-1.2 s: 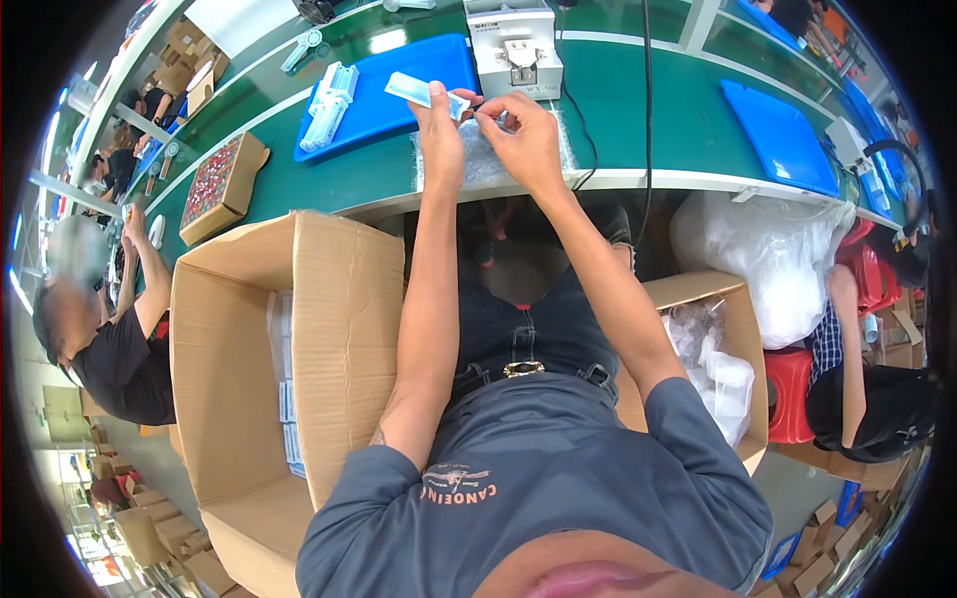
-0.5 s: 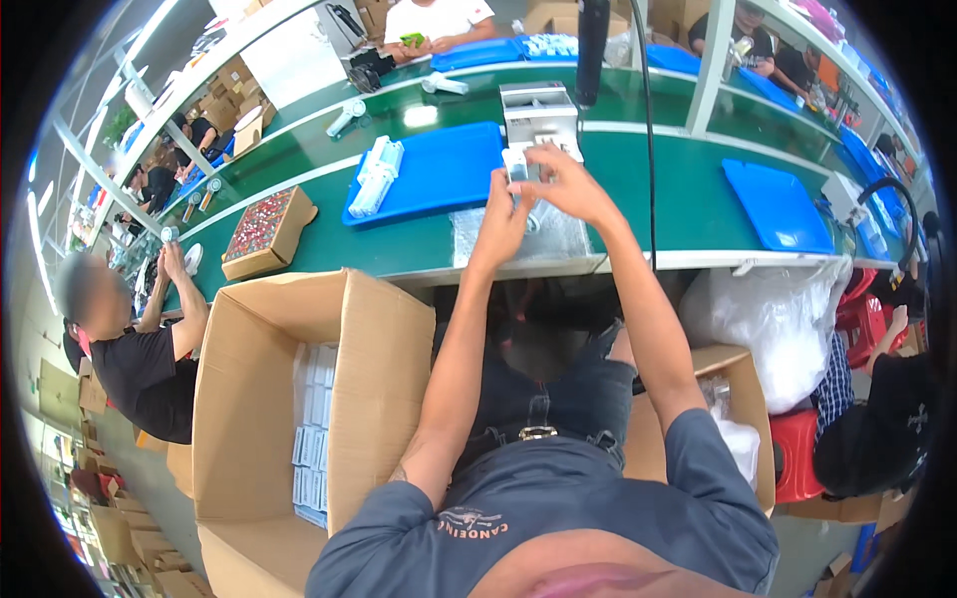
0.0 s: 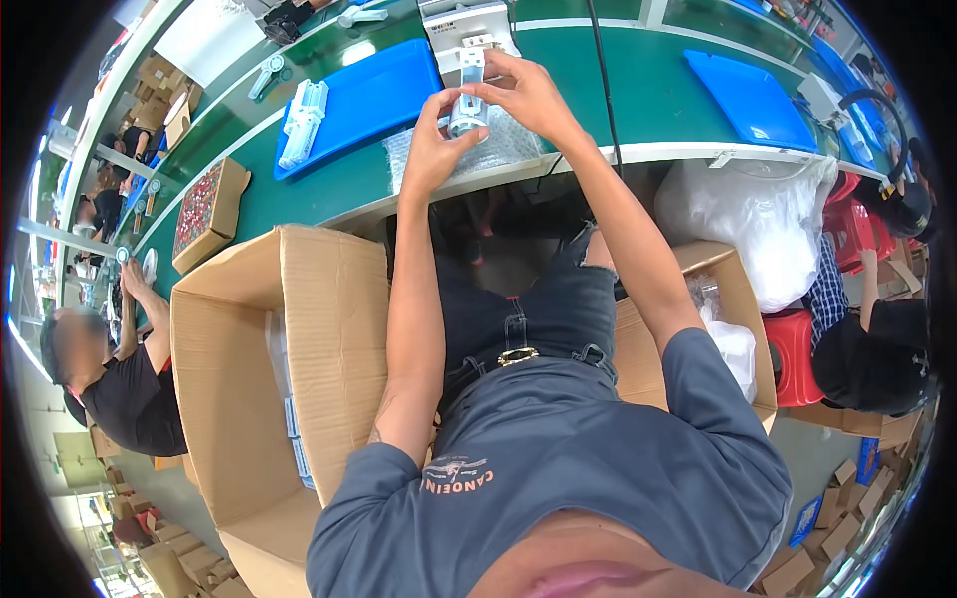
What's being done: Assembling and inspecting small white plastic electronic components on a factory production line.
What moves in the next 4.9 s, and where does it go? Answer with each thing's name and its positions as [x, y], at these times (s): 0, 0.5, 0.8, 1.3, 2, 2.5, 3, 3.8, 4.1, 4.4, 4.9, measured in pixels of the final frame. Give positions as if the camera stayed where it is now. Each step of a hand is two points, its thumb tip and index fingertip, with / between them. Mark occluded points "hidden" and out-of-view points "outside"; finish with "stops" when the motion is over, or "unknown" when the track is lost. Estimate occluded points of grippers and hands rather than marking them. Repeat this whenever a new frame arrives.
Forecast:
light blue plastic handheld fan housing: [471, 93] [467, 97] [469, 93] [453, 100] [448, 84] [439, 97] [465, 106] [676, 38] outside outside outside
left hand: [491, 133]/[464, 94] [491, 131]/[460, 91] [490, 131]/[463, 93] [479, 132]/[449, 95] [465, 116]/[440, 94] [475, 118]/[448, 100] [437, 109]/[461, 107] [450, 157]/[448, 158] [439, 180]/[436, 177] [440, 188]/[438, 183] [449, 278]/[460, 279]
right hand: [470, 88]/[478, 61] [467, 95]/[470, 69] [467, 93]/[475, 72] [479, 91]/[467, 75] [461, 115]/[458, 98] [474, 103]/[476, 100] [522, 69]/[505, 76] [686, 15]/[701, 38] outside outside [627, 236]/[621, 260]

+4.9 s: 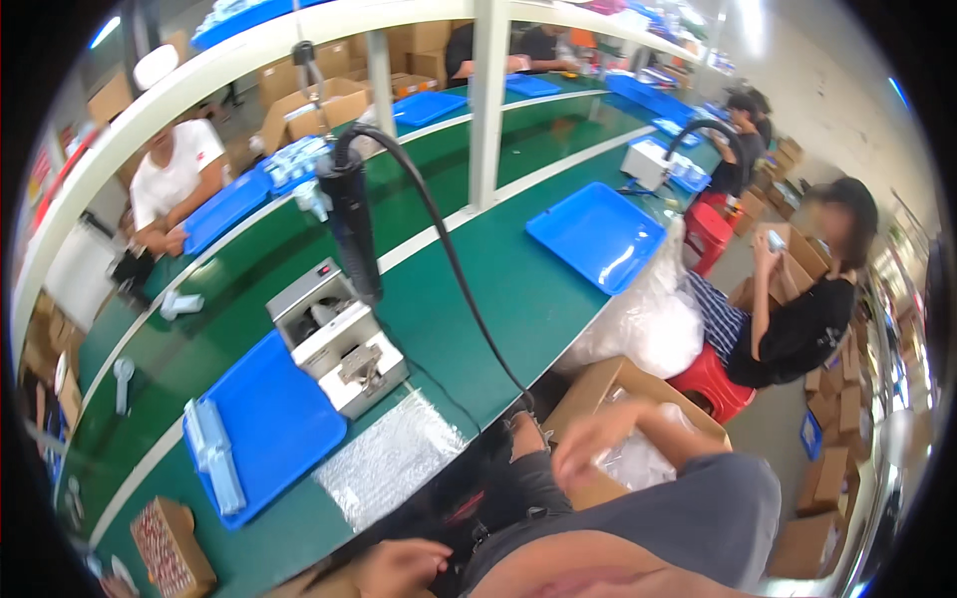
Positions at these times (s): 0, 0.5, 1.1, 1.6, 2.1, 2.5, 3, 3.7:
black bag with strap: hidden hidden hidden hidden hidden hidden [616, 551] [652, 452]
left hand: [437, 556]/[443, 550] [484, 560]/[483, 551] [493, 548]/[487, 542] [496, 535]/[485, 525] outside [378, 582]/[383, 578] [366, 576]/[372, 579] [451, 520]/[462, 527]
right hand: [562, 467]/[563, 480] [517, 537]/[513, 530] [493, 522]/[496, 529] [499, 507]/[510, 511] [638, 522]/[655, 515] [627, 575]/[632, 585] [628, 597]/outside [689, 488]/[698, 491]

